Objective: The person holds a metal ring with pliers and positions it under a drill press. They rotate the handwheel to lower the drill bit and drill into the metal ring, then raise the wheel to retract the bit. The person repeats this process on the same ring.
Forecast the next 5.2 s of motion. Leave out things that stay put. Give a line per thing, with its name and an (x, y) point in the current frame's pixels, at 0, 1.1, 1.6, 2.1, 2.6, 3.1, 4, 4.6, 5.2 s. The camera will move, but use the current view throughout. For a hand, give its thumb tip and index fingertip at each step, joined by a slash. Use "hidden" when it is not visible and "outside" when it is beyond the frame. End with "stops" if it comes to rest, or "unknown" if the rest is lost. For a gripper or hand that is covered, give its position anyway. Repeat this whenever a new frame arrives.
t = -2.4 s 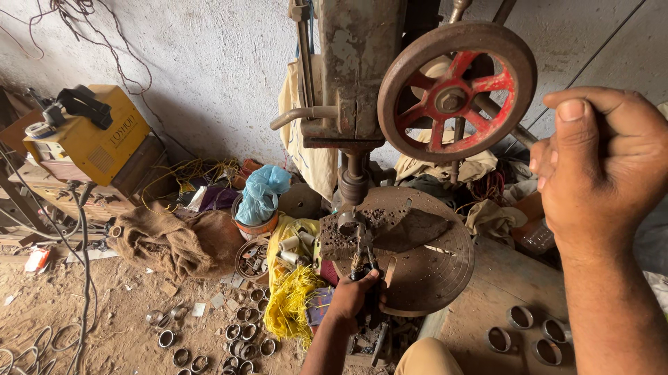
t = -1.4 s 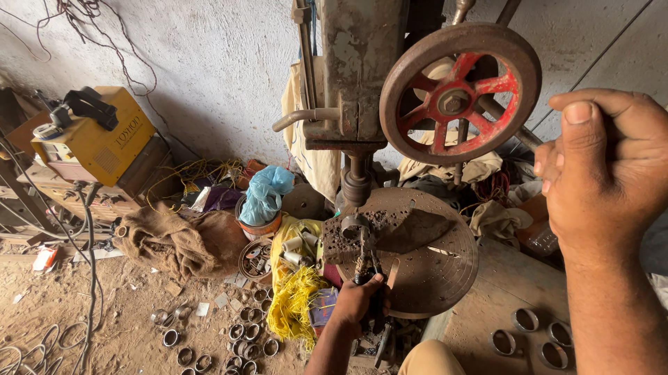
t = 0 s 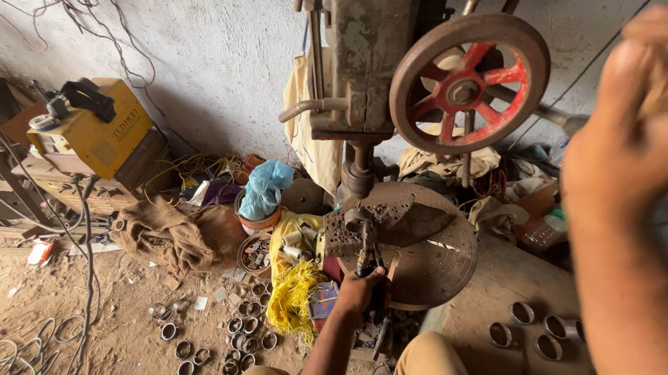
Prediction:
drill press feed lever with knob: (553, 117) (510, 169) (546, 157) (549, 146) (547, 151) (523, 161) (499, 161) (548, 155) (492, 157)
right hand: (599, 81)/(609, 58) (501, 171)/(481, 147) (543, 135)/(536, 145) (548, 119)/(540, 129) (541, 130)/(534, 140) (512, 163)/(505, 164) (489, 175)/(478, 175) (539, 134)/(541, 146) (485, 168)/(482, 184)

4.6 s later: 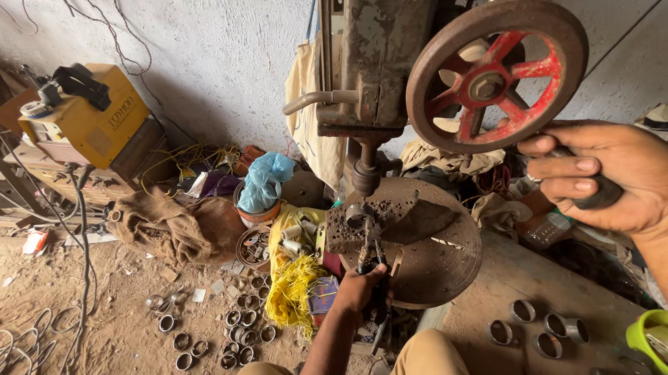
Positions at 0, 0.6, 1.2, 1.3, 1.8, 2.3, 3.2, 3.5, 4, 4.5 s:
drill press feed lever with knob: (562, 153) (502, 154) (506, 157) (506, 157) (526, 154) (559, 151) (559, 150) (565, 131) (503, 158) (504, 157)
right hand: (553, 132)/(555, 144) (495, 165)/(491, 182) (493, 166)/(486, 173) (492, 166)/(487, 173) (519, 147)/(508, 154) (553, 131)/(540, 134) (550, 126)/(535, 126) (566, 120)/(555, 123) (492, 173)/(484, 179) (496, 170)/(487, 177)

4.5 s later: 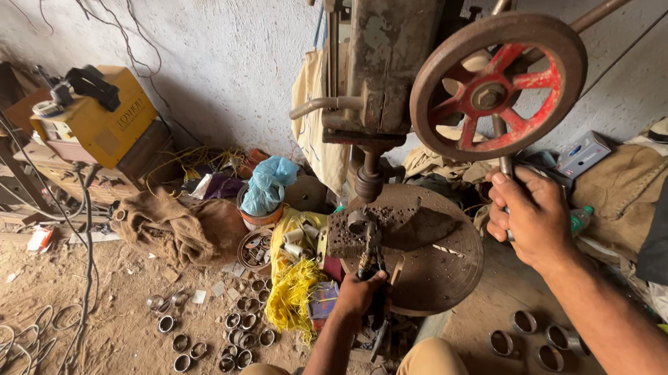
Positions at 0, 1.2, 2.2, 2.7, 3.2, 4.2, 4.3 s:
drill press feed lever with knob: (506, 167) (508, 163) (507, 167) (550, 134) (550, 137) (503, 167) (504, 166)
right hand: (498, 179)/(490, 186) (485, 173)/(484, 166) (486, 175)/(485, 174) (558, 117)/(533, 122) (565, 124)/(542, 126) (504, 178)/(489, 182) (503, 176)/(489, 180)

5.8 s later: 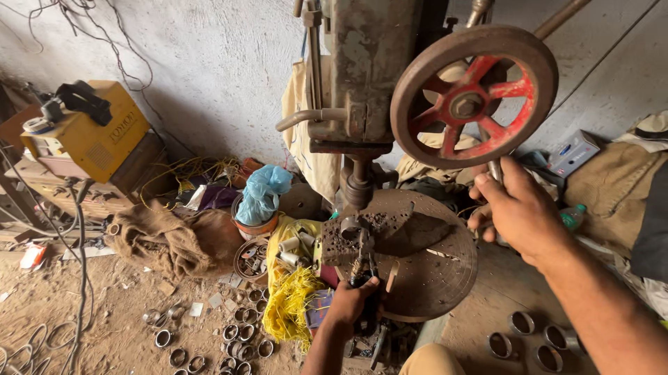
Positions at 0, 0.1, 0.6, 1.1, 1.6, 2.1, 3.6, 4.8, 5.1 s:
left hand: (376, 278)/(378, 288) (375, 279)/(377, 290) (377, 280)/(379, 292) (386, 280)/(382, 289) stops
right hand: (478, 178)/(477, 174) (484, 173)/(476, 183) (476, 179)/(480, 201) (472, 184)/(478, 197) (471, 183)/(478, 196) (469, 181)/(476, 191) (473, 181)/(466, 180) (470, 182)/(469, 188) (469, 183)/(468, 189)

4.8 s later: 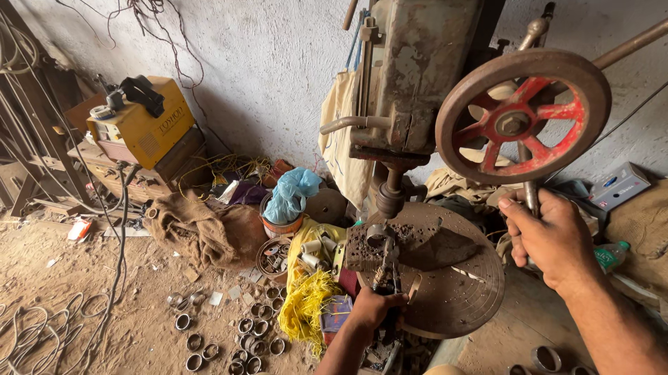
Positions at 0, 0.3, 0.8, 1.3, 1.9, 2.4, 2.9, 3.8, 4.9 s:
drill press feed lever with knob: (530, 193) (530, 192) (528, 193) (523, 193) (522, 190) (519, 191) (517, 189) (519, 189) (512, 189)
left hand: (405, 298)/(401, 306) (406, 296)/(401, 304) (405, 297)/(400, 304) (406, 298)/(402, 305) (406, 295)/(402, 303) (405, 294)/(401, 304) (403, 291)/(400, 301) (397, 271)/(413, 278) (397, 277)/(404, 283)
right hand: (504, 203)/(502, 209) (503, 203)/(501, 209) (498, 205)/(500, 214) (493, 207)/(497, 218) (494, 202)/(498, 212) (491, 201)/(497, 212) (489, 200)/(497, 214) (490, 199)/(497, 210) (483, 200)/(495, 215)

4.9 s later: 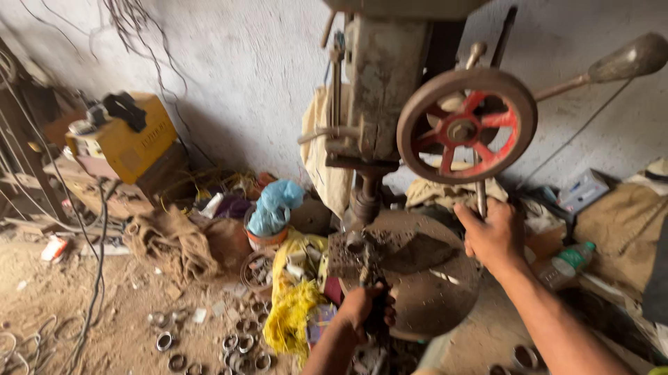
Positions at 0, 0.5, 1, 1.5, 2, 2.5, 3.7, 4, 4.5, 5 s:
drill press feed lever with knob: (481, 194) (483, 193) (485, 193) (489, 191) (484, 195) (485, 195) (482, 197) (478, 195) (474, 191) (496, 191)
left hand: (380, 284)/(388, 290) (382, 283)/(388, 293) (384, 284)/(391, 286) (382, 284)/(390, 284) (384, 286)/(389, 287) (383, 286)/(387, 292) (382, 289)/(383, 296) (381, 288)/(385, 291) (383, 285)/(388, 282) (389, 278)/(391, 276)
right hand: (456, 204)/(468, 219) (460, 205)/(469, 220) (461, 206)/(467, 216) (463, 205)/(468, 212) (460, 205)/(472, 222) (458, 204)/(470, 218) (449, 210)/(475, 229) (450, 205)/(470, 222) (447, 202)/(460, 220) (485, 210)/(500, 186)

